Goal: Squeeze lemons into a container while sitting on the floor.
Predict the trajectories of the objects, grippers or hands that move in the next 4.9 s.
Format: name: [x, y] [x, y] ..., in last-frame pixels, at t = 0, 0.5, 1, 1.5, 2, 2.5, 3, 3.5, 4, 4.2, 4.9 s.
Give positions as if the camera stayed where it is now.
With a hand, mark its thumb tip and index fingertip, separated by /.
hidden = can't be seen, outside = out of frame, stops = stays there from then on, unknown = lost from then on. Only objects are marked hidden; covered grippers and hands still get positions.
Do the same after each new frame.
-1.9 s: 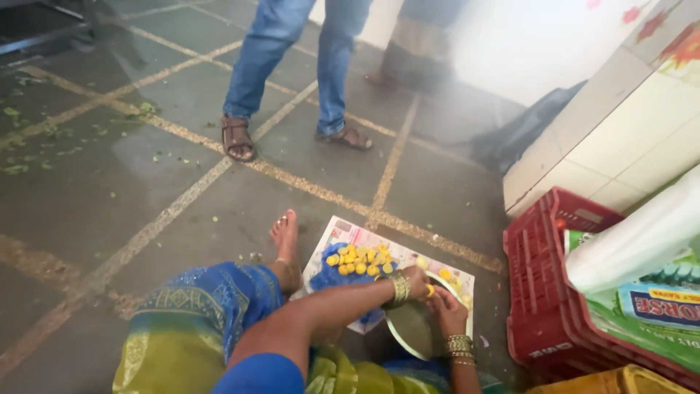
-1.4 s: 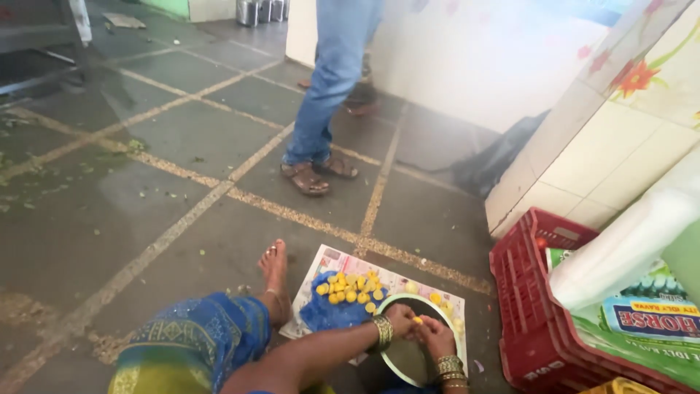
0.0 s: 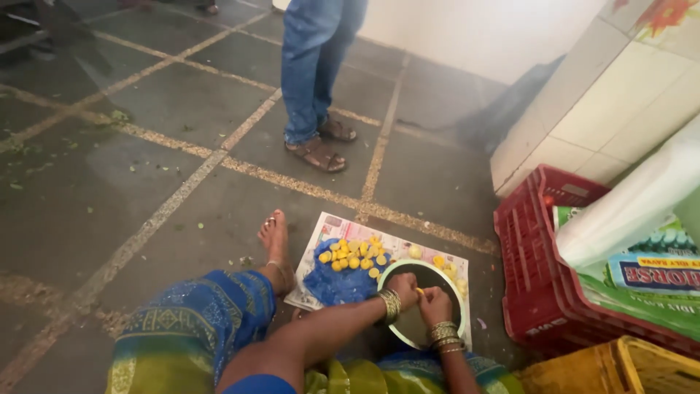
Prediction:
yellow lemon half: [420, 291] [430, 282] [432, 285] [436, 282] [435, 284] [433, 287] [430, 287] stops
left hand: [421, 290]/[415, 288] [430, 285]/[424, 286] [430, 287]/[425, 285] [431, 287]/[424, 288] [428, 285]/[428, 280] [427, 291]/[423, 288] [421, 288]/[420, 283] [424, 286]/[418, 285] [420, 289]/[417, 285] [421, 286]/[418, 283] [430, 285]/[425, 283]
right hand: [416, 289]/[422, 291] [427, 285]/[435, 290] [430, 283]/[436, 290] [436, 286]/[441, 297] [433, 285]/[438, 293] [433, 287]/[437, 283] [424, 288]/[428, 292] [426, 284]/[426, 279] [427, 286]/[433, 291] [429, 284]/[432, 289] [431, 282]/[432, 280]

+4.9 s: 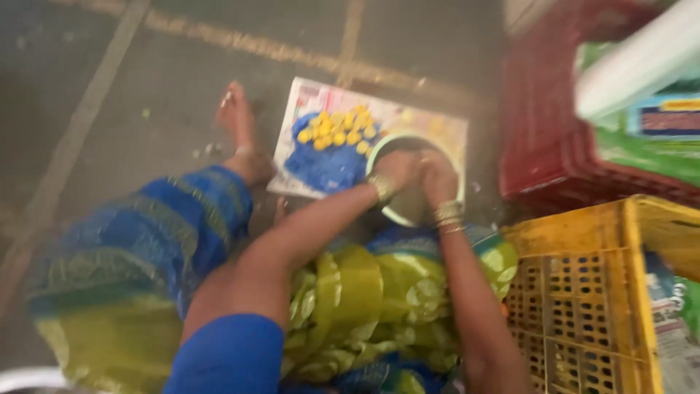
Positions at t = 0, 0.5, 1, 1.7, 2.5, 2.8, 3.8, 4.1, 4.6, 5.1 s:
yellow lemon half: hidden hidden hidden [413, 153] [423, 160] [427, 150] [436, 150] [435, 150] [435, 150] [434, 156]
left hand: [425, 165]/[418, 162] [361, 144]/[362, 138] [358, 149]/[364, 144] [411, 159]/[412, 156] [423, 167]/[419, 160] [426, 153]/[423, 151] [434, 154]/[427, 154] [435, 162]/[436, 163] [426, 153]/[424, 151] [422, 152]/[427, 142]
right hand: [425, 161]/[426, 159] [432, 189]/[429, 193] [420, 172]/[414, 174] [419, 158]/[417, 155] [421, 165]/[425, 163] [425, 155]/[435, 159] [437, 154]/[439, 164] [439, 162]/[436, 151] [436, 156]/[436, 158] [430, 156]/[431, 158]

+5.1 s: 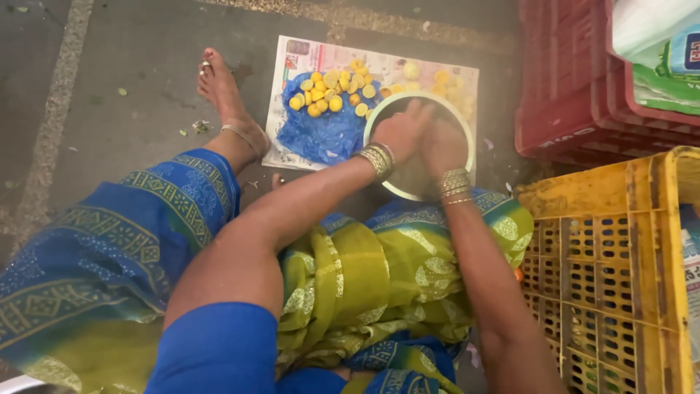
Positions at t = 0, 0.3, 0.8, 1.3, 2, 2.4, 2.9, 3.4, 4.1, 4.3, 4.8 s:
yellow lemon half: [431, 130] [430, 136] [428, 147] [422, 142] [434, 137] [440, 135] [437, 142] [438, 141] hidden hidden hidden
yellow lemon half: hidden hidden hidden hidden [417, 126] [420, 123] [424, 128] [429, 126] [437, 125] stops
left hand: [418, 128]/[423, 115] [422, 127]/[417, 129] [333, 44]/[329, 42] [372, 107]/[370, 102] [417, 134]/[418, 124] [424, 130]/[420, 127] [422, 132]/[415, 128] [428, 131]/[424, 127] [428, 133]/[425, 127] stops
right hand: [427, 130]/[428, 132] [432, 131]/[435, 139] [436, 142]/[429, 146] [424, 139]/[420, 135] [420, 126]/[419, 114] [419, 131]/[420, 123] [425, 134]/[432, 138] [423, 131]/[433, 126] [428, 130]/[437, 139] [440, 129]/[441, 132] [432, 125]/[438, 133]

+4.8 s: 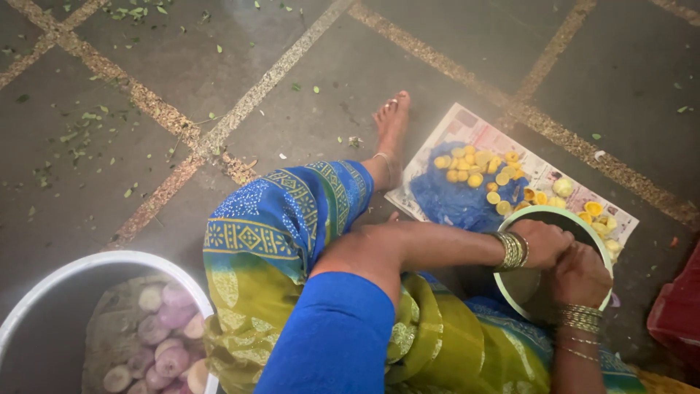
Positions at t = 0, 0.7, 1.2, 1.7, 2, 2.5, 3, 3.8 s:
yellow lemon half: [578, 248] [576, 248] [574, 248] [577, 240] [575, 237] [572, 233] [573, 240] [576, 251]
left hand: [561, 253]/[564, 244] [566, 255]/[568, 245] [565, 251]/[565, 243] [566, 247]/[566, 237] [565, 245]/[571, 233] [564, 242]/[566, 226] [555, 239]/[561, 229] [558, 203]/[569, 183]
right hand: [572, 245]/[573, 256] [573, 249]/[575, 247] [563, 253]/[573, 265] [574, 243]/[578, 244] [570, 242]/[573, 259] [567, 235]/[563, 239] [557, 239]/[562, 249] [576, 250]/[578, 252]

